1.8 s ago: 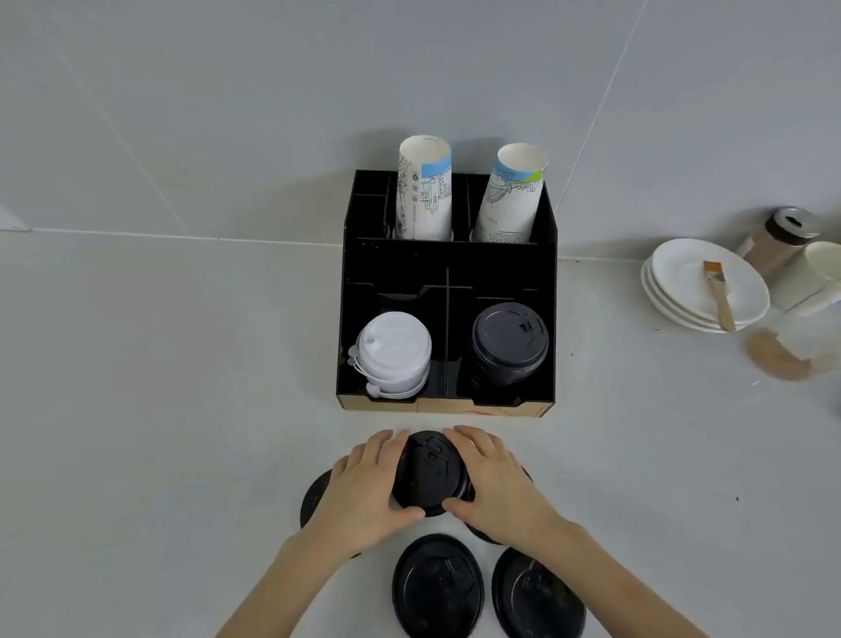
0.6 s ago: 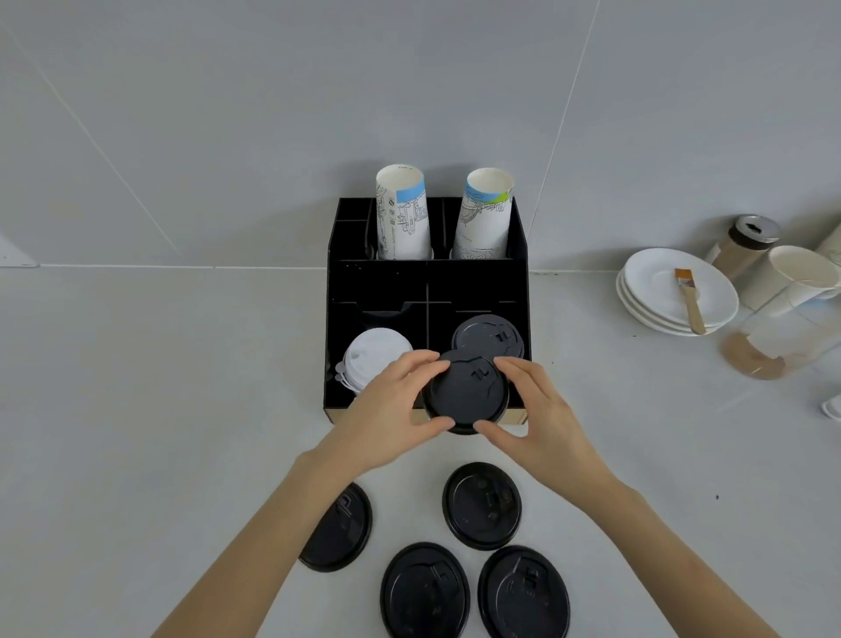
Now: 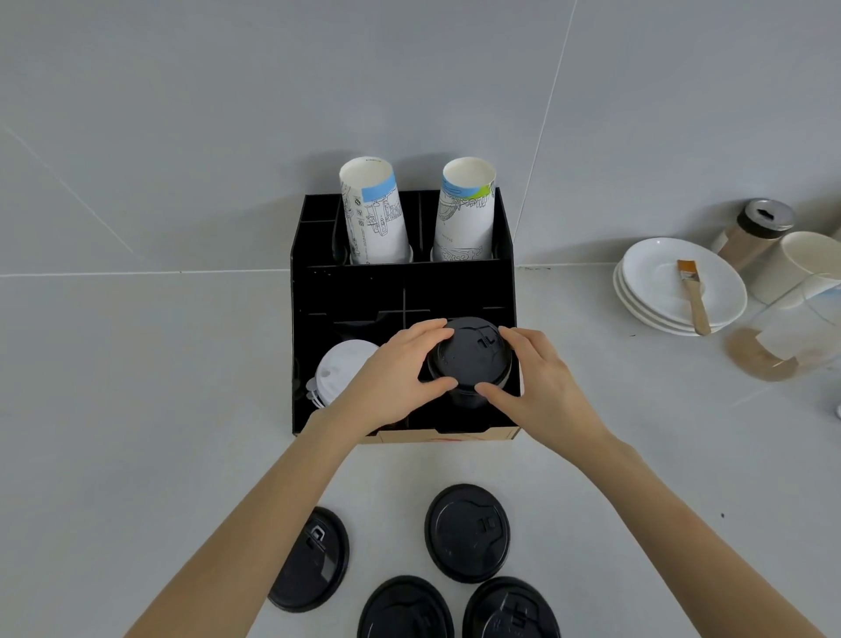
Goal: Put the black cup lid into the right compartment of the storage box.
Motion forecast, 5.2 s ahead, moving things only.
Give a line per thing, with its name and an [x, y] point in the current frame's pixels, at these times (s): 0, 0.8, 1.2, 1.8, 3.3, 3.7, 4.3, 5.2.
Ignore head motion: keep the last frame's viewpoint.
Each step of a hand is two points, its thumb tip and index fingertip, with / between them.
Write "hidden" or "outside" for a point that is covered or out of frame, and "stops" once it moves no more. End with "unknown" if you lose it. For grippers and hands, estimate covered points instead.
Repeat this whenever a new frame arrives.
black cup lid: [467, 533] [467, 533] [467, 533] [467, 533] [473, 362] [472, 352] stops
left hand: [457, 376]/[453, 321] [456, 376]/[453, 328] [441, 410]/[444, 360] [453, 560]/[448, 487] [459, 389]/[447, 339] [457, 377]/[446, 332] [457, 378]/[448, 333] [479, 597]/[483, 529]
right hand: [477, 380]/[495, 321] [478, 383]/[498, 334] [495, 415]/[506, 360] [501, 550]/[489, 489] [490, 393]/[503, 331] [485, 378]/[497, 324] [494, 379]/[504, 330] [522, 597]/[522, 520]

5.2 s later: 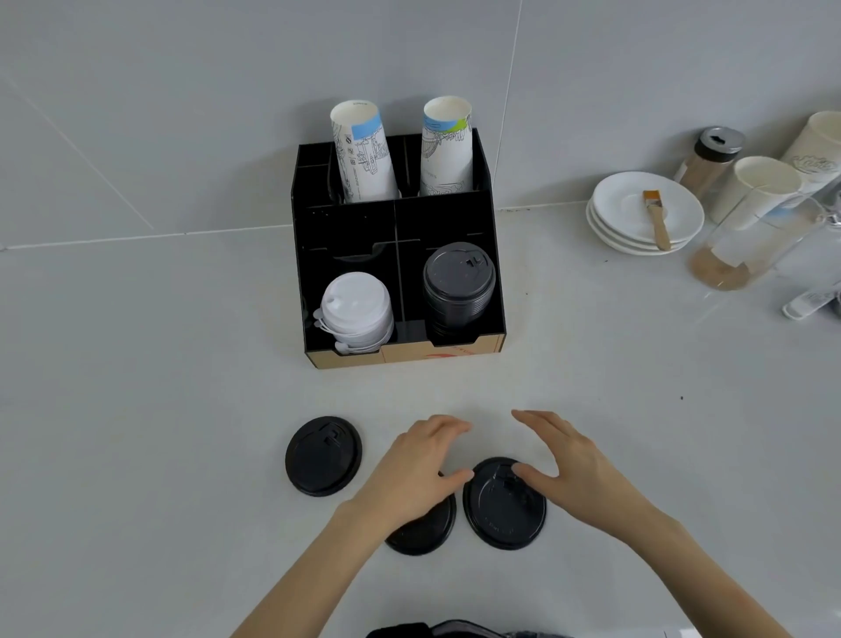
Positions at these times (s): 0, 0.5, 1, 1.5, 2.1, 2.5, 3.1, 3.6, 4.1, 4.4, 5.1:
black cup lid: [505, 502] [503, 501] [490, 463] [480, 389] [461, 347] [460, 285] [463, 266] stops
left hand: [473, 461]/[475, 413] [483, 513]/[485, 451] [482, 489]/[471, 411] [485, 426]/[463, 355] [468, 377]/[443, 310] [462, 314]/[447, 251] [460, 290]/[446, 237] [456, 288]/[449, 246] [433, 304]/[422, 260] [401, 375]/[399, 333] [407, 519]/[393, 458]
right hand: [509, 456]/[507, 400] [516, 523]/[504, 450] [499, 485]/[501, 417] [482, 416]/[499, 354] [475, 378]/[482, 328] [477, 313]/[485, 275] [469, 290]/[485, 261] [466, 288]/[482, 261] [484, 297]/[489, 261] [469, 354]/[468, 317] [436, 520]/[415, 459]

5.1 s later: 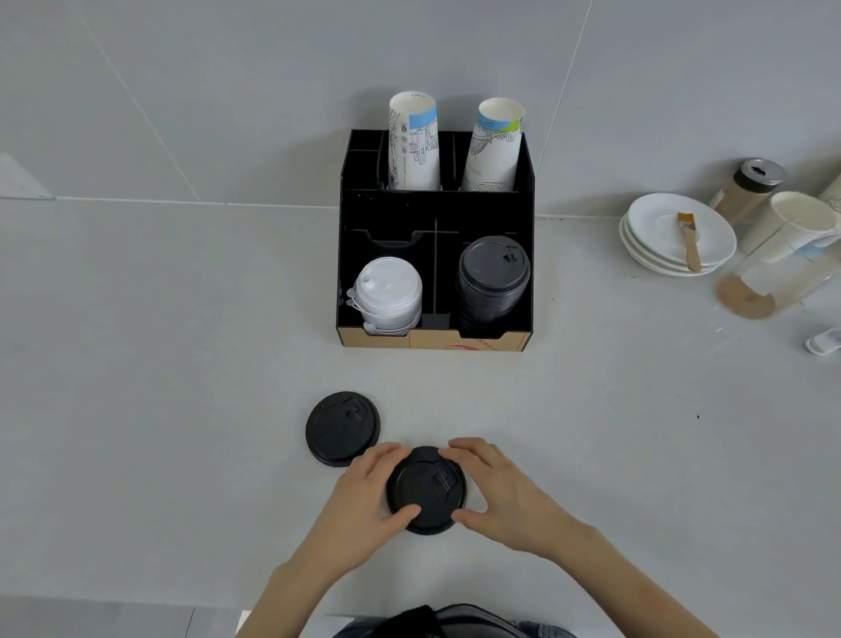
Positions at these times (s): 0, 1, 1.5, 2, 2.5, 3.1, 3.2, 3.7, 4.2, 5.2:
black cup lid: [426, 489] [450, 417] [494, 306] [503, 253] [495, 261] stops
left hand: [421, 497]/[413, 438] [446, 435]/[440, 376] [486, 323]/[479, 269] [494, 271]/[489, 225] [486, 278]/[482, 235] [483, 280]/[478, 236] [483, 280]/[479, 237] [445, 285]/[442, 243] [354, 363]/[348, 321] [348, 444]/[326, 381]
right hand: [449, 501]/[434, 441] [472, 431]/[467, 377] [515, 322]/[515, 278] [524, 269]/[525, 232] [513, 279]/[515, 243] [511, 282]/[513, 245] [510, 282]/[513, 243] [481, 283]/[480, 239] [395, 360]/[386, 317] [363, 433]/[348, 388]

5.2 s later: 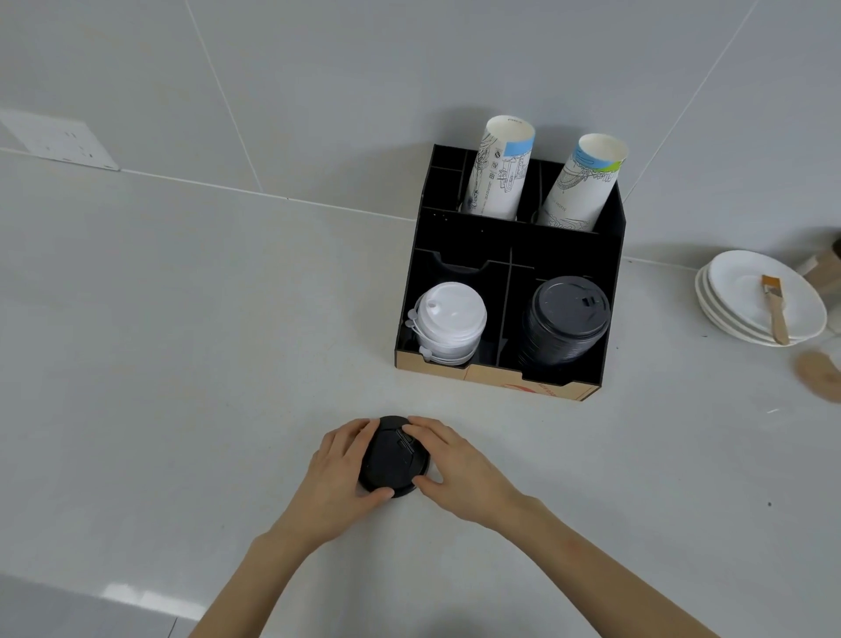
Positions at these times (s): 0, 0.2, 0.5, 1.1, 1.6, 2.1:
black cup lid: [393, 455] [405, 445] [451, 401] [563, 318] [575, 302] [569, 310]
left hand: [396, 478]/[379, 406] [407, 466]/[392, 396] [449, 427]/[438, 361] [551, 335]/[551, 276] [565, 321]/[564, 272] [559, 328]/[559, 281]
right hand: [412, 468]/[401, 417] [427, 458]/[418, 403] [471, 423]/[472, 370] [581, 339]/[591, 288] [593, 322]/[603, 280] [588, 330]/[599, 291]

